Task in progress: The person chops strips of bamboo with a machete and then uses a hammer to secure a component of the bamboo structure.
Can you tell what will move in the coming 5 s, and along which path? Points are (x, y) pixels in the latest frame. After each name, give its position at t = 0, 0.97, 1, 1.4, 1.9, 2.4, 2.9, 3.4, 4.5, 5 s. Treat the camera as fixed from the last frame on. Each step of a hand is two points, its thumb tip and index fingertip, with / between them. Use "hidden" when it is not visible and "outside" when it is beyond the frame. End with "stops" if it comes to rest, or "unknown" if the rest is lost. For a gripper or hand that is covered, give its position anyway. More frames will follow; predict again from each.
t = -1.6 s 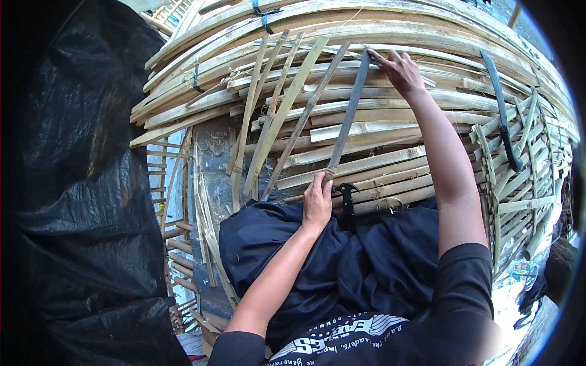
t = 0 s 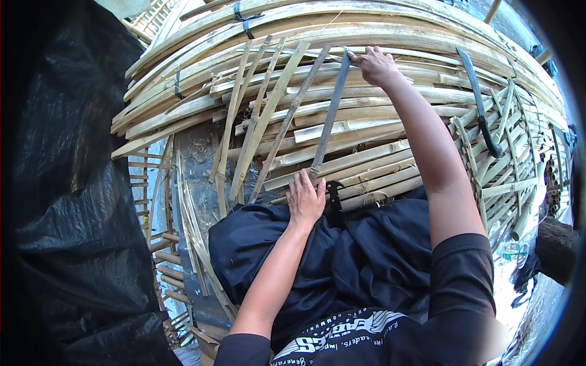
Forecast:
flat bamboo strip, grey on one side and pale on the other: (328, 128) (327, 129) (327, 129) (327, 129) (324, 128) (321, 129) (321, 128) (310, 122) (324, 124) (323, 126)
left hand: (323, 181)/(303, 171) (318, 177)/(309, 173) (318, 176)/(309, 173) (317, 176)/(307, 172) (312, 175)/(304, 171) (309, 173)/(298, 174) (307, 172)/(301, 176) (298, 170)/(295, 175) (307, 174)/(299, 177) (309, 175)/(302, 177)
right hand: (363, 62)/(350, 55) (363, 69)/(359, 66) (365, 70)/(361, 66) (367, 72)/(350, 56) (366, 73)/(349, 56) (370, 75)/(350, 56) (369, 78)/(350, 52) (360, 84)/(362, 43) (355, 85)/(354, 46) (357, 85)/(350, 53)

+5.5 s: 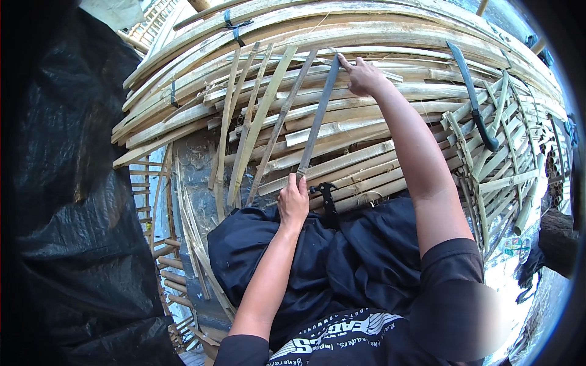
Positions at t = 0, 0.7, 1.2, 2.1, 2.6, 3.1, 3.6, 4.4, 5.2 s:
left hand: (304, 177)/(297, 179) (218, 198)/(235, 188) (231, 188)/(249, 184) (238, 183)/(255, 181) (301, 184)/(300, 185) (308, 186)/(303, 188) (307, 185)/(303, 186) (308, 186)/(304, 185) (308, 181)/(306, 182)
right hand: (353, 83)/(339, 55) (357, 81)/(339, 55) (358, 81)/(340, 54) (358, 81)/(340, 54) (358, 81)/(340, 55) (358, 81)/(340, 55) (357, 82)/(340, 54) (356, 83)/(338, 56) (399, 151)/(404, 122)

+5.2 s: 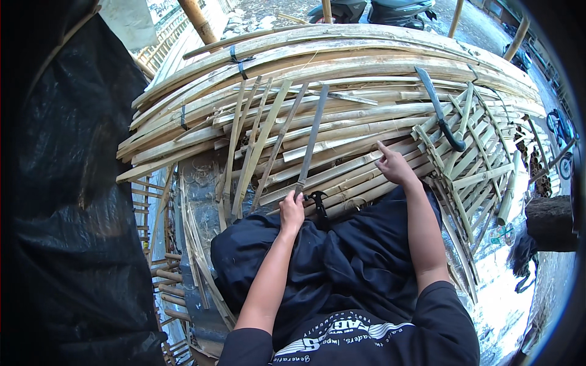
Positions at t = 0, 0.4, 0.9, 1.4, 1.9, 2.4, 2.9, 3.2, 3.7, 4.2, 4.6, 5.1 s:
flat bamboo strip, grey on one side and pale on the other: (309, 154) (305, 153) (305, 153) (305, 153) (304, 154) (305, 154) (304, 154) (301, 146) (286, 123) (274, 151) (272, 167) (281, 175)
left hand: (301, 193)/(299, 195) (298, 192)/(295, 194) (298, 192)/(294, 195) (298, 193)/(294, 193) (296, 193)/(291, 193) (298, 193)/(294, 194) (298, 191)/(294, 195) (291, 187)/(292, 192) (266, 161)/(278, 175) (250, 190)/(253, 204) (251, 204)/(257, 213) (266, 203)/(275, 207)
right hand: (377, 162)/(379, 138) (360, 172)/(358, 154) (359, 174)/(357, 159) (359, 176)/(357, 161) (358, 177)/(357, 161) (359, 177)/(358, 162) (359, 176)/(358, 160) (357, 176)/(356, 161) (329, 205)/(339, 201) (387, 175)/(393, 175) (478, 259)/(481, 259) (443, 306)/(446, 303)

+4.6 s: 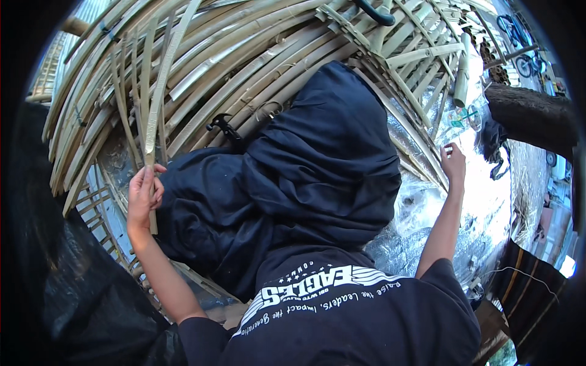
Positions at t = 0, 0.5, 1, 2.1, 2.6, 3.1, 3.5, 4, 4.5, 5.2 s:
flat bamboo strip, grey on one side and pale on the other: (155, 114) (170, 117) (173, 128) (172, 82) (196, 75) (202, 72) (216, 100) (225, 81) (219, 83) (219, 85)
small black multi-tool claw hammer: (230, 133) (230, 133) (230, 133) (230, 133) (227, 123) (235, 111) (257, 98) (270, 90) (272, 91) (260, 92)
left hand: (149, 166)/(162, 171) (163, 156)/(177, 154) (174, 163)/(185, 164) (170, 118)/(164, 117) (182, 113)/(180, 113) (193, 115)/(189, 111) (204, 154)/(196, 154) (233, 91)/(217, 89) (222, 93)/(213, 90) (224, 89)/(214, 92)
right hand: (442, 148)/(446, 147) (414, 202)/(417, 199) (411, 204)/(413, 199) (245, 90)/(240, 87) (229, 132)/(234, 108) (225, 114)/(243, 89) (245, 93)/(271, 70) (260, 87)/(285, 66) (261, 89)/(285, 67) (249, 92)/(273, 66)

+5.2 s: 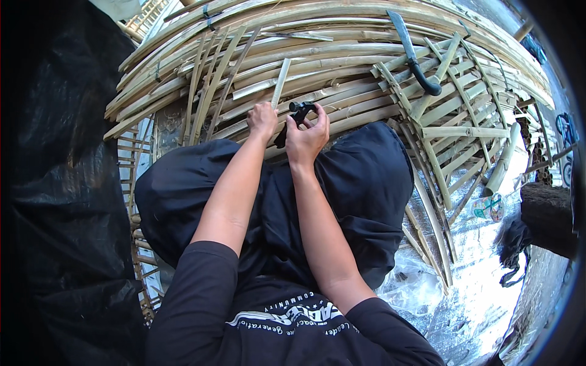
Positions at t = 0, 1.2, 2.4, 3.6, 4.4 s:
flat bamboo strip, grey on one side and pale on the other: (274, 105) (267, 114) (280, 95) (296, 104) (294, 107)
small black multi-tool claw hammer: (295, 118) (272, 122) (321, 109) (271, 117) (272, 118)
left hand: (278, 111)/(269, 110) (251, 144)/(250, 144) (283, 112)/(278, 108) (312, 115)/(309, 115) (303, 125)/(301, 129)
right hand: (290, 117)/(317, 103) (278, 120)/(300, 104) (330, 99)/(359, 89) (295, 108)/(330, 83) (285, 117)/(309, 94)

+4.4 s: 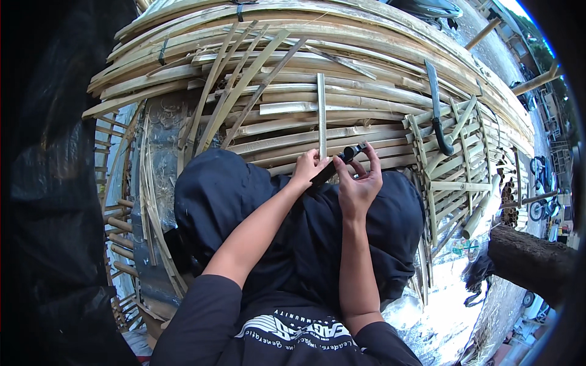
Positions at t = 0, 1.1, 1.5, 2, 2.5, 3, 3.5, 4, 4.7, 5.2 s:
flat bamboo strip, grey on one side and pale on the other: (322, 135) (324, 120) stops
small black multi-tool claw hammer: (333, 165) (317, 151) (312, 155) (303, 162) (305, 160) (326, 151) (335, 151) (348, 140) stops
small thin metal nail: hidden hidden (313, 130) (308, 131) (298, 119) (288, 107) (292, 107) (321, 135) (329, 139) (326, 128)
left hand: (327, 156)/(321, 158) (308, 134)/(316, 116) (296, 122)/(299, 116) (307, 137)/(307, 140) (292, 121)/(290, 124) (287, 112)/(282, 112) (290, 112)/(285, 111) (317, 136)/(316, 137) (326, 143)/(326, 130) (327, 140)/(330, 133)
right hand: (337, 160)/(363, 142) (316, 156)/(316, 128) (307, 165)/(316, 125) (300, 169)/(310, 127) (301, 165)/(314, 125) (336, 135)/(321, 141) (342, 137)/(333, 148) (325, 137)/(338, 132) (336, 136)/(344, 132) (337, 135)/(341, 134)

